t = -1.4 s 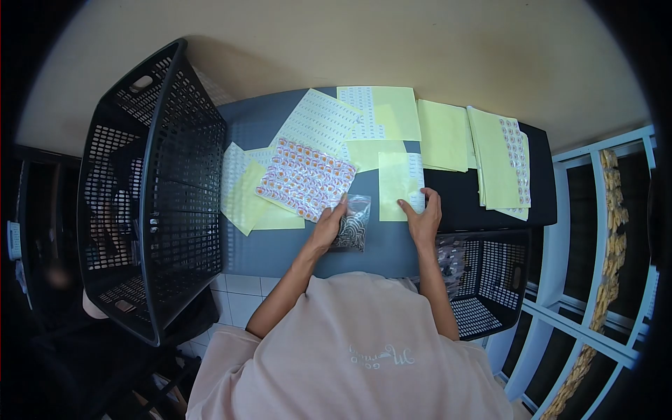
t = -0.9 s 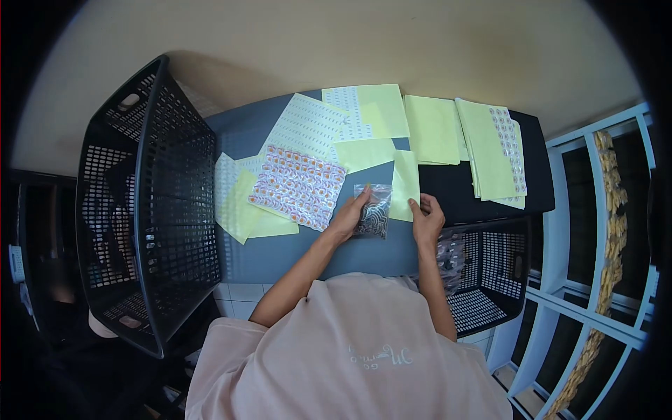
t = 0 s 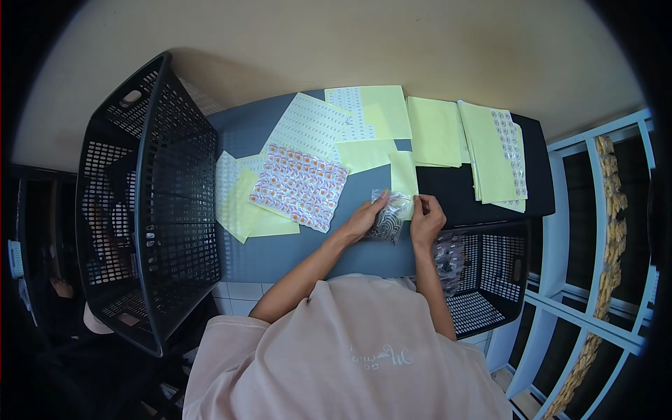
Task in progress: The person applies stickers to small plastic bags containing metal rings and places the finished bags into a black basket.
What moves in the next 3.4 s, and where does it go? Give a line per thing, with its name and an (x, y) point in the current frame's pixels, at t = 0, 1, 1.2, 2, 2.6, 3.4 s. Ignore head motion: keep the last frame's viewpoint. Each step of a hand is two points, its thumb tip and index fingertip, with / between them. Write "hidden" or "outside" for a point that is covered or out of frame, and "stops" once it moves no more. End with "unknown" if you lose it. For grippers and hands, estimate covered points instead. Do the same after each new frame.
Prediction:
small clear plastic bag of metal rings: (386, 216) (366, 225) (364, 224) (380, 226) (333, 209) (272, 222)
left hand: (385, 193)/(399, 204) (362, 202)/(377, 215) (358, 198)/(373, 211) (379, 202)/(390, 208) (316, 188)/(332, 191) (250, 210)/(290, 198)
right hand: (419, 198)/(420, 198) (399, 208)/(416, 194) (406, 206)/(419, 197) (416, 198)/(420, 194) (393, 205)/(394, 201) (270, 221)/(272, 218)

